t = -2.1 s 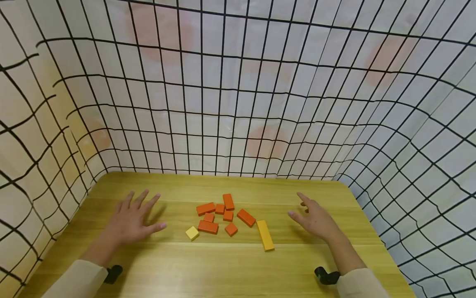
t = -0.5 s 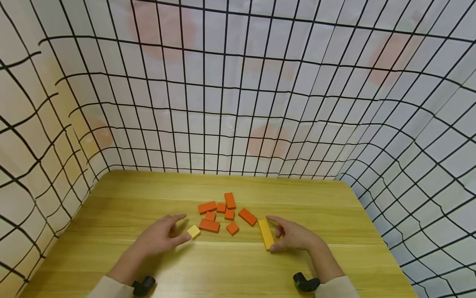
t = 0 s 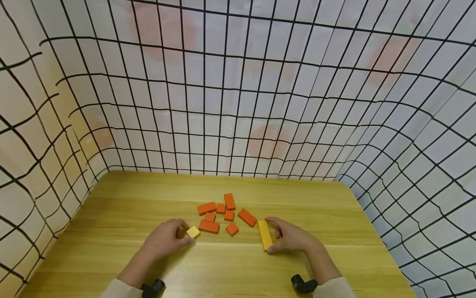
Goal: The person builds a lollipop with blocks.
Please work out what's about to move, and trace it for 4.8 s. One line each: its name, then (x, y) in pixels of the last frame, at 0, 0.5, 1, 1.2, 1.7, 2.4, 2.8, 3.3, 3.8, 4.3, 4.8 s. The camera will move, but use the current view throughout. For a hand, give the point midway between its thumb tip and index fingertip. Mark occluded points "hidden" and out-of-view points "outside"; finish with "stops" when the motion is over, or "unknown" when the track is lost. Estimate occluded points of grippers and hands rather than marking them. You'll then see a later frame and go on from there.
small yellow square block: (193, 232) (192, 232) (192, 234) (195, 235) (212, 240) (224, 238) stops
long yellow block: (266, 234) (265, 235) (265, 236) (266, 235) (266, 235) (265, 236) (265, 237) (260, 242) (243, 255) (233, 261) (228, 260)
left hand: (196, 236) (194, 235) (195, 237) (198, 238) (214, 241) (226, 236) stops
right hand: (268, 233) (267, 234) (268, 235) (268, 236) (268, 236) (267, 236) (267, 236) (262, 243) (246, 255) (235, 259) (233, 260)

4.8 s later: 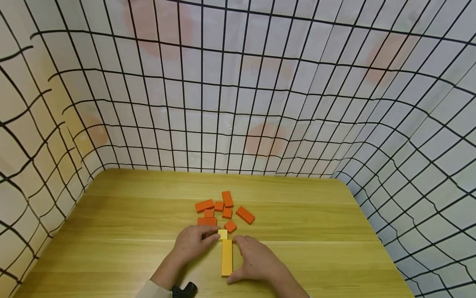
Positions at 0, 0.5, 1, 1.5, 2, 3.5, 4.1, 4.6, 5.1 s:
long yellow block: (227, 257) (223, 258) (222, 258) (225, 258) (223, 268) stops
orange rectangular block: (245, 215) (245, 215) (245, 215) (245, 215) (245, 215) (230, 226) (227, 232) stops
left hand: (224, 232) (224, 231) (224, 231) (228, 237) (229, 239) (229, 246) stops
right hand: (232, 258) (227, 258) (228, 258) (230, 254) (240, 241) (240, 228) (236, 234) stops

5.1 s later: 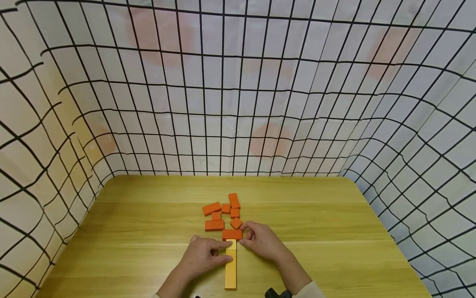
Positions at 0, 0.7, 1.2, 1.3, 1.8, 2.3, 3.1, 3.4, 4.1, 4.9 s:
small orange square block: (236, 223) (236, 223) (236, 223) (236, 223) (236, 223) (236, 223) (235, 223) (234, 223) (230, 225) (226, 226)

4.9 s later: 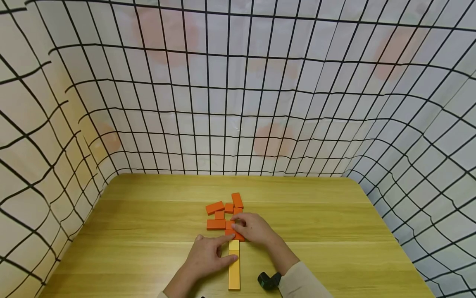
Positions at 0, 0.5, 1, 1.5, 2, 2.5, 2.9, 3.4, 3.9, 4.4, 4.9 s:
small orange square block: (238, 211) (238, 211) (238, 211) (238, 211) (238, 213) (239, 213) (240, 215) (241, 219) (240, 225) stops
right hand: (234, 223) (233, 223) (239, 215) (243, 211) (243, 214) (244, 214) (245, 215) (246, 219) stops

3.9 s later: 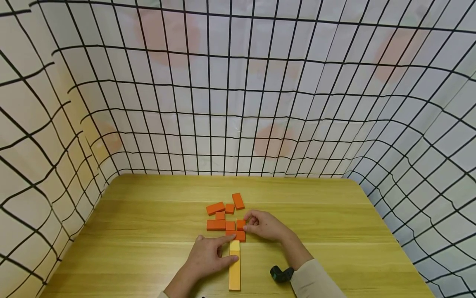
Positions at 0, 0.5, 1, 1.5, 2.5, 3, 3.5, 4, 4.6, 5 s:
right hand: (247, 224) (246, 224) (246, 223) (246, 223) (249, 201) (243, 198) (242, 201) (242, 202) (243, 203) (247, 205)

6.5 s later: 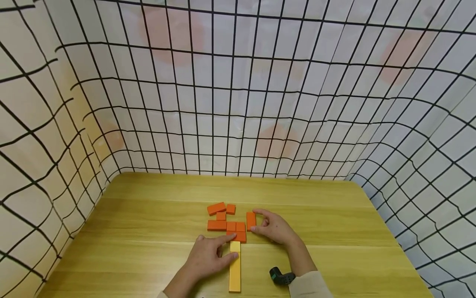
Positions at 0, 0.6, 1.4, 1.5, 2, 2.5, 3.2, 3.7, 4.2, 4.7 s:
left hand: (241, 244) (227, 230) (214, 224) (214, 225) (216, 237) (223, 234) (219, 233) (224, 224) (224, 219) (224, 219)

